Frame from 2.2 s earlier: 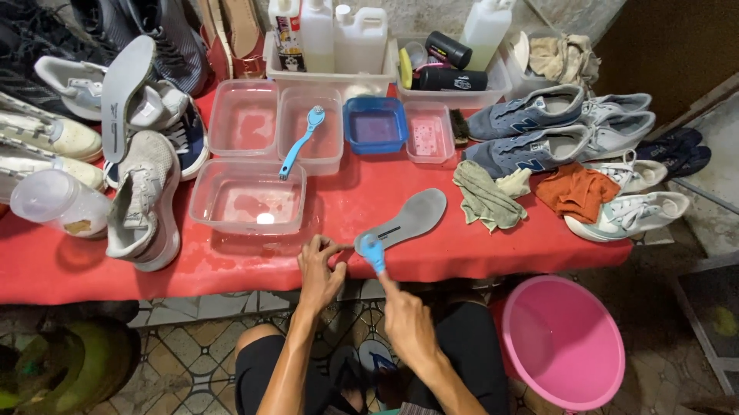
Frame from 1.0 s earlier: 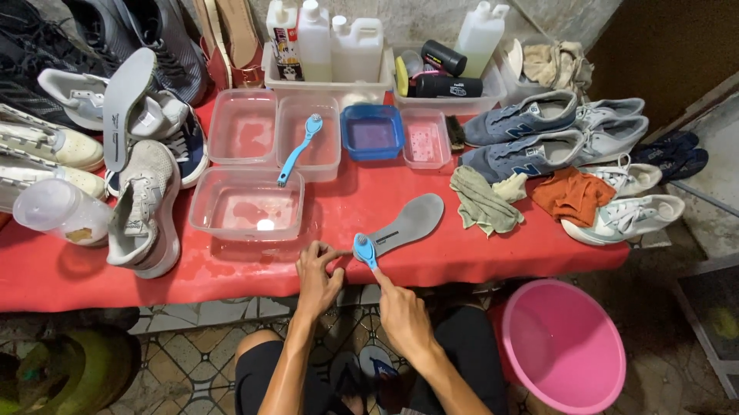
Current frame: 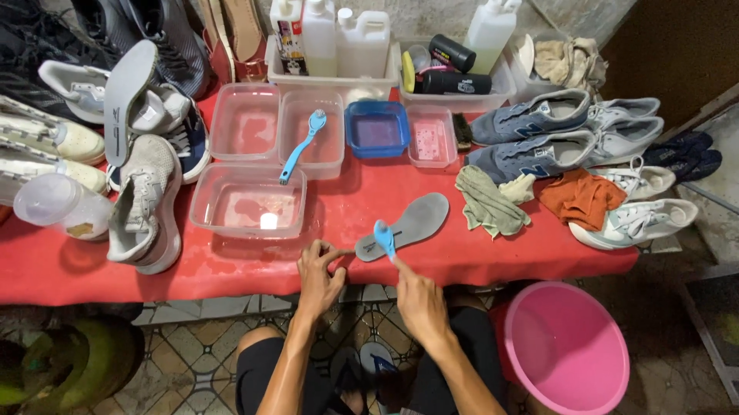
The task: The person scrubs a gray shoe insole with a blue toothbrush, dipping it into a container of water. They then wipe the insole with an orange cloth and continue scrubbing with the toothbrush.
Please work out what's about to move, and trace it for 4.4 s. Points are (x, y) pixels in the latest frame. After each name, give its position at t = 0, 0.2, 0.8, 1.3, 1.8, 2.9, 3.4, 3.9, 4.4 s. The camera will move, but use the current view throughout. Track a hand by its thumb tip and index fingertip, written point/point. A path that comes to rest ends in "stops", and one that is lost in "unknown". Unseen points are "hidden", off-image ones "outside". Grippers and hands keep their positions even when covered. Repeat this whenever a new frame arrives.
blue toothbrush: (391, 252) (377, 262) (367, 260) (378, 265) (399, 255) (268, 131) (253, 125) (278, 146) (414, 160)
left hand: (339, 267)/(352, 250) (338, 267)/(351, 250) (338, 267)/(349, 251) (337, 268)/(351, 250) (338, 268)/(352, 251) (354, 266)/(344, 256) (353, 267)/(343, 259) (341, 251)/(340, 257) (354, 256)/(342, 248)
right hand: (399, 276)/(392, 253) (393, 286)/(385, 263) (383, 287)/(375, 261) (392, 295)/(383, 272) (408, 289)/(401, 259) (288, 133)/(283, 137) (274, 114)/(266, 120) (295, 150)/(294, 148) (425, 172)/(419, 163)

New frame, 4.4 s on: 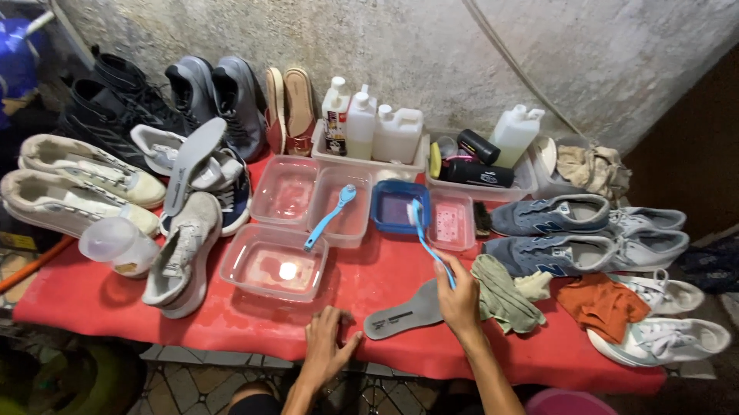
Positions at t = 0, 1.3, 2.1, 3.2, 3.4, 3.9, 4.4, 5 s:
blue toothbrush: (431, 250) (450, 282) stops
orange cloth: (603, 304) (603, 304) (636, 307) (422, 398) (413, 382) (450, 305) (397, 319) (419, 299)
gray shoe insole: (413, 311) (413, 311) (413, 311) (413, 311) (413, 311) (403, 316) stops
left hand: (361, 334)/(351, 324) (365, 347)/(359, 320) (361, 348)/(357, 319) (420, 401)/(418, 386) (423, 403)/(424, 392) (368, 344)/(365, 320) (364, 341)/(359, 311) (365, 342)/(356, 323)
right hand: (439, 264)/(434, 254) (521, 282)/(527, 270) (650, 316)/(660, 312) (428, 389)/(425, 370) (429, 389)/(419, 367) (439, 308)/(449, 290) (409, 328)/(395, 316) (422, 308)/(413, 301)

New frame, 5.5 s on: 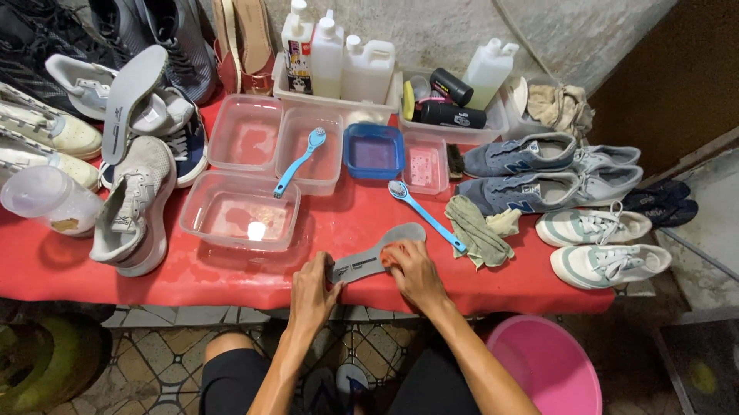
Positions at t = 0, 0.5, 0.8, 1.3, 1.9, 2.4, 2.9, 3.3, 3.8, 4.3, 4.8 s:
blue toothbrush: (427, 216) (427, 216) (427, 216) (427, 216) (427, 216) (427, 216) (427, 216) (421, 216) (416, 207) (396, 163) (398, 158)
orange cloth: (391, 255) (387, 251) (354, 269) (343, 265) (435, 258) (517, 251) (542, 249) stops
left hand: (342, 284)/(331, 268) (342, 287)/(330, 270) (337, 288)/(331, 266) (320, 289)/(327, 256) (323, 281)/(327, 263) (331, 269)/(329, 251) (346, 260)/(338, 260) (353, 270)/(340, 261) (358, 280)/(342, 256) stops
right hand: (397, 260)/(388, 252) (389, 264)/(382, 256) (365, 277)/(356, 266) (349, 275)/(344, 263) (343, 289)/(336, 276) (503, 256)/(508, 242) (473, 226)/(476, 220) (435, 231)/(438, 226) (432, 218)/(430, 208) (416, 174)/(411, 170) (409, 166)/(408, 158)

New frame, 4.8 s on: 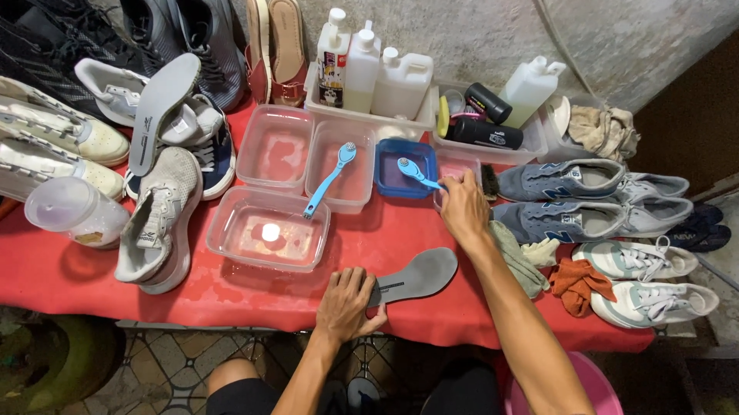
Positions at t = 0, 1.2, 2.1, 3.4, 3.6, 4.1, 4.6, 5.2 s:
blue toothbrush: (434, 184) (451, 274) (449, 310) (470, 282) (490, 277) (491, 273) (490, 270) (475, 270)
right hand: (443, 190)/(442, 181) (459, 288)/(448, 270) (418, 290)/(423, 269) (412, 282)/(413, 267) (424, 267)/(430, 260) (423, 264)/(430, 257) (422, 262)/(431, 256) (410, 267)/(418, 260)

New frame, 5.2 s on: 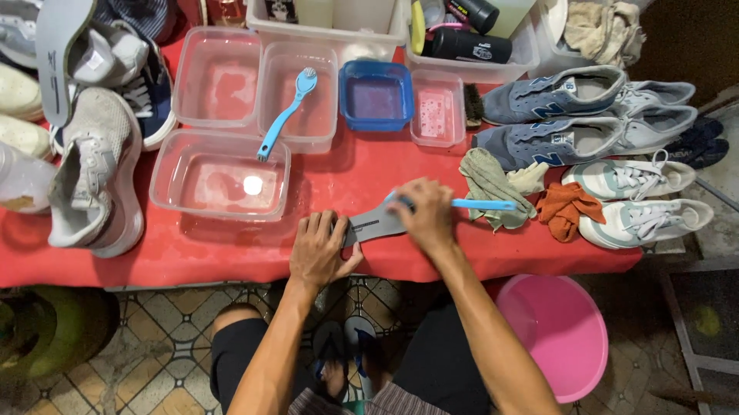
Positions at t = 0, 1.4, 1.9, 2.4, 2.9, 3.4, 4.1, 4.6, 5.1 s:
blue toothbrush: (455, 203) (449, 207) (446, 202) (442, 205) (442, 220) (443, 202) (444, 209) (447, 212) (449, 204)
right hand: (385, 206)/(394, 198) (387, 205)/(395, 200) (386, 208)/(393, 201) (381, 213)/(388, 206) (384, 221)/(387, 213) (387, 208)/(390, 205) (386, 216)/(392, 211) (385, 221)/(394, 216) (390, 210)/(397, 204)

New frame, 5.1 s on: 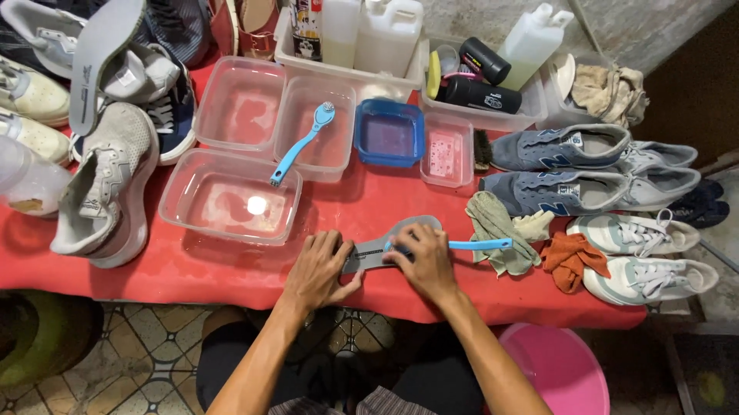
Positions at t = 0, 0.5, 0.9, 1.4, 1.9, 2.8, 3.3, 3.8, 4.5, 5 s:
blue toothbrush: (451, 244) (461, 247) (476, 244) (470, 239) (464, 239) (461, 237) (461, 235) (458, 236) (456, 240) (447, 252)
right hand: (392, 244)/(399, 239) (402, 235)/(412, 232) (407, 226)/(415, 224) (400, 226)/(410, 222) (395, 227)/(403, 223) (398, 230)/(406, 227) (394, 229)/(404, 224) (393, 230)/(403, 225) (399, 230)/(407, 227) (386, 252)/(393, 248)

